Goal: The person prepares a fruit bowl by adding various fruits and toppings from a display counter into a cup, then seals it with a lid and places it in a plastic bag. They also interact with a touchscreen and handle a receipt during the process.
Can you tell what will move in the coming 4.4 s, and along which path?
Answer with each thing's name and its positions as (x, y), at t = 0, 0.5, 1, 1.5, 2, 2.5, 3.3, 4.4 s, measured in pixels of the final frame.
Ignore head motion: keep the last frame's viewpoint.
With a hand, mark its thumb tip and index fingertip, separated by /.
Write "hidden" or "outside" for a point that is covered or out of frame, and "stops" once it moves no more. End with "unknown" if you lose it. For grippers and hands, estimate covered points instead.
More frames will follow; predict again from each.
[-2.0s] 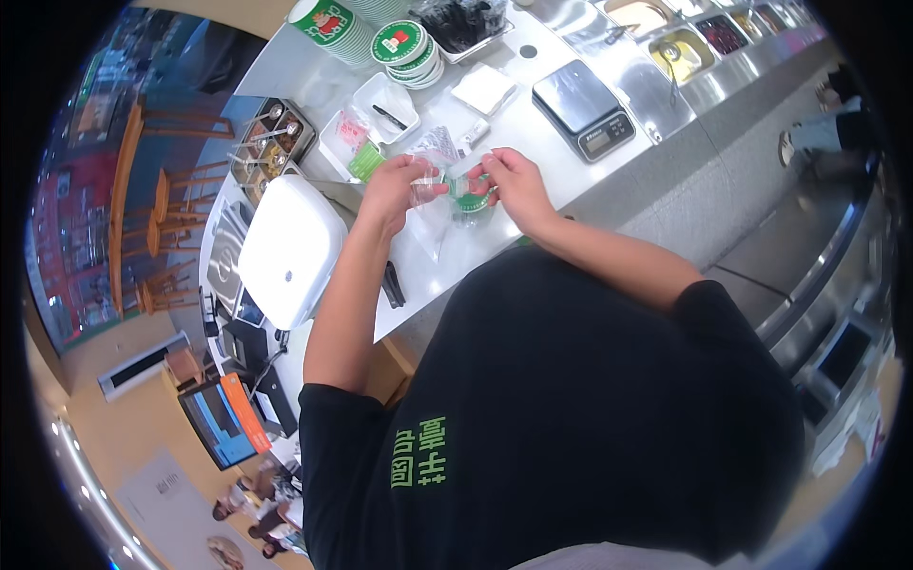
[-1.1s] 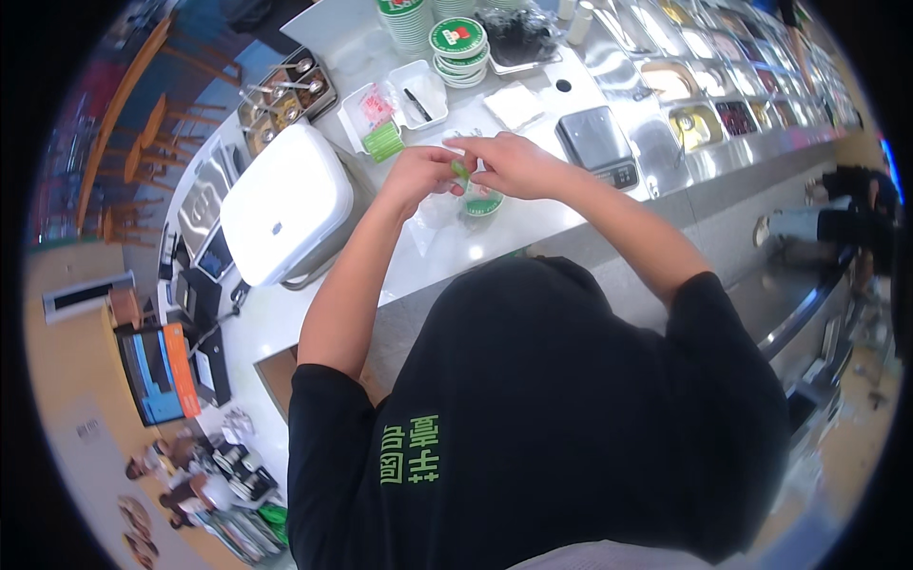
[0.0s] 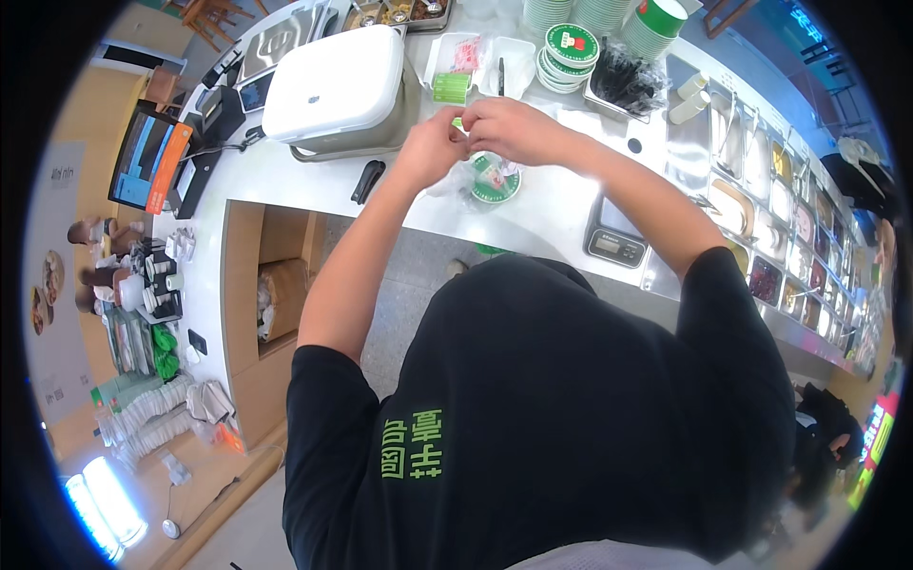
green lidded cup in clear plastic bag with receipt: (492, 175) (494, 176) (486, 187) (303, 263) (164, 291) (126, 248) (127, 239) (127, 227)
left hand: (467, 148)/(463, 119) (477, 176)/(463, 128) (456, 172)/(455, 164) (282, 250)/(278, 221) (157, 265)/(161, 262) (120, 268)/(118, 262) (97, 245)/(97, 242) (159, 205)/(155, 199)
right hand: (479, 149)/(481, 141) (466, 152)/(470, 149) (486, 178)/(455, 142) (290, 232)/(263, 205) (161, 270)/(150, 259) (136, 201)/(131, 194) (163, 192)/(163, 189) (191, 195)/(189, 191)

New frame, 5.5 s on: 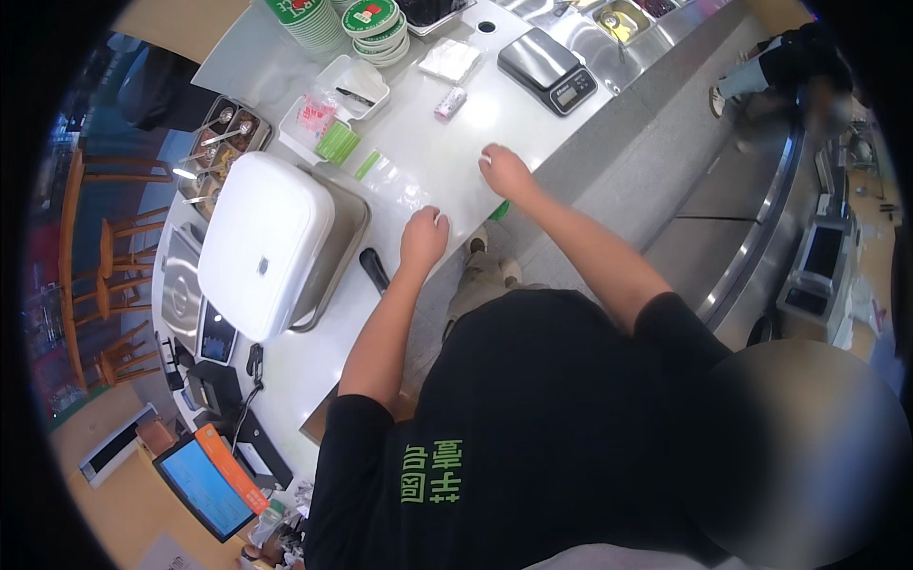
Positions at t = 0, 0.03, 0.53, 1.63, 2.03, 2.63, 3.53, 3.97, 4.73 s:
white order receipt with pink edge: (451, 104) (451, 104) (454, 129) (621, 73) (654, 77) (654, 74) (423, 57) (357, 84) (330, 62)
left hand: (442, 217)/(435, 215) (444, 204)/(438, 202) (454, 132)/(441, 113) (626, 124)/(609, 92) (658, 148)/(641, 114) (665, 146)/(657, 113) (441, 117)/(449, 110) (383, 116)/(389, 113) (357, 81)/(364, 74)
right hand: (480, 160)/(486, 154) (478, 145)/(485, 137) (463, 138)/(464, 132) (626, 25)/(614, 6) (652, 20)/(640, 3) (651, 20)/(635, 1) (409, 20)/(381, 3) outside outside

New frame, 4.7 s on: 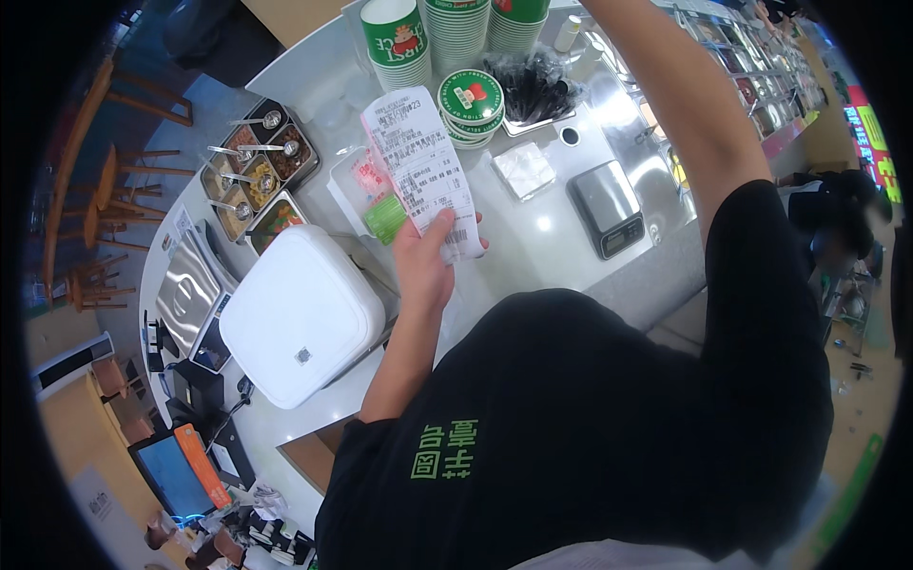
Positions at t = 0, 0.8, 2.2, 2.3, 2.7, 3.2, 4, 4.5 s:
white order receipt with pink edge: (424, 171) (556, 145) (845, 206) (846, 196) (842, 155) (828, 107) (826, 101) (819, 104)
green paper cup with white interior: hidden (729, 201) (857, 232) (857, 222) (855, 182) (840, 134) (837, 120) (831, 119)
left hand: (446, 209)/(453, 195) (560, 201)/(568, 182) (845, 214)/(834, 210) (845, 204)/(835, 200) (845, 169)/(835, 162) (834, 124)/(823, 113) (834, 116)/(824, 109) (827, 118)/(819, 112)
right hand: outside (745, 195)/(733, 175) (828, 257)/(824, 248) (828, 257)/(824, 248) (830, 192)/(828, 191) (802, 171)/(801, 172) (804, 101)/(803, 99) (823, 112)/(820, 107)

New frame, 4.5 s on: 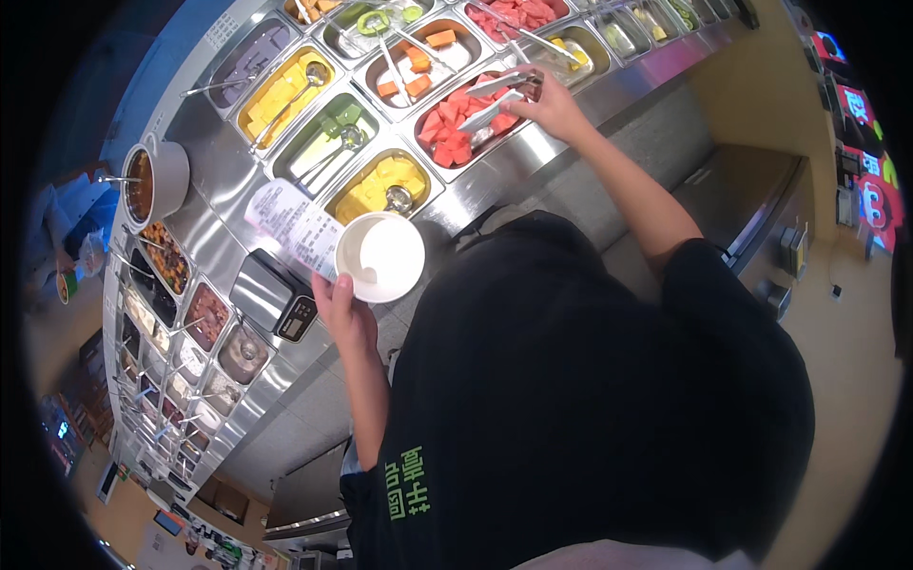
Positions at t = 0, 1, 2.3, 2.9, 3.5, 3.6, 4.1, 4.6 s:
white order receipt with pink edge: (297, 228) (366, 192) (371, 204) (378, 192) (390, 173) (365, 182) (372, 203) (369, 202)
green paper cup with white interior: (379, 256) (438, 199) (437, 202) (445, 194) (452, 172) (423, 177) (434, 202) (437, 203)
metal tongs with white tips: (499, 97) (468, 125) (498, 126) (526, 92) (544, 91) (556, 81) (515, 118) (489, 121)
left hand: (343, 275)/(328, 249) (410, 211)/(393, 205) (409, 223)/(396, 214) (420, 211)/(404, 205) (423, 191)/(412, 181) (396, 199)/(393, 186) (407, 222)/(395, 211) (410, 224)/(395, 214)
right hand: (503, 106)/(513, 75) (484, 119)/(457, 113) (508, 133)/(514, 104) (528, 92)/(537, 76) (555, 95)/(564, 71) (566, 82)/(573, 60) (522, 128)/(531, 100) (496, 134)/(481, 107)

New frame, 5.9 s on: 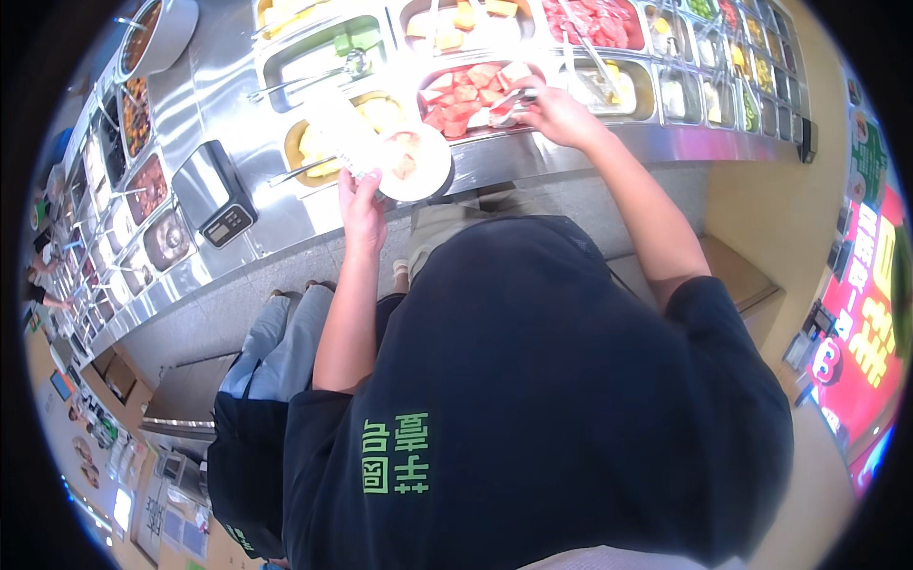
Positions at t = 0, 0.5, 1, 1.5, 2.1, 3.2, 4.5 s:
white order receipt with pink edge: (344, 133) (361, 124) (348, 138) (323, 141) (303, 137) (297, 71) outside
green paper cup with white interior: (412, 161) (428, 154) (416, 170) (393, 174) (369, 170) (384, 102) outside
metal tongs with white tips: (506, 108) (473, 150) (482, 101) (464, 93) (480, 102) stops
left hand: (373, 171)/(363, 154) (389, 164)/(376, 139) (377, 180)/(365, 158) (355, 187)/(345, 164) (331, 182)/(327, 158) (339, 116)/(330, 98) outside
right hand: (520, 115)/(518, 87) (487, 166)/(486, 113) (474, 88)/(503, 72) (460, 89)/(475, 85) (453, 70)/(459, 69) outside unknown

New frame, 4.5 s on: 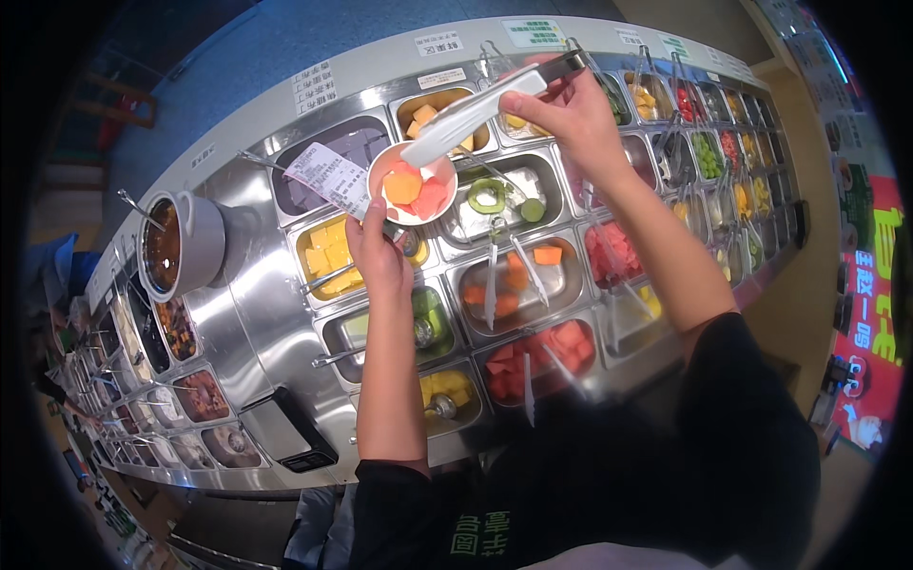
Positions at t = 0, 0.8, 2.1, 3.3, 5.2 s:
white order receipt with pink edge: (331, 180) (332, 193) (337, 213) (335, 240) (496, 341)
green paper cup with white interior: (412, 184) (412, 204) (411, 225) (414, 282) (559, 356)
metal tongs with white tips: (489, 105) (519, 85) (481, 112) (448, 99) (448, 99)
left hand: (374, 202)/(369, 194) (373, 226)/(368, 215) (374, 245)/(374, 230) (377, 306)/(368, 272) (548, 390)/(516, 353)
right hand: (511, 100)/(529, 64) (540, 89)/(544, 55) (516, 115)/(511, 69) (551, 162)/(562, 163) (580, 141)/(599, 124)

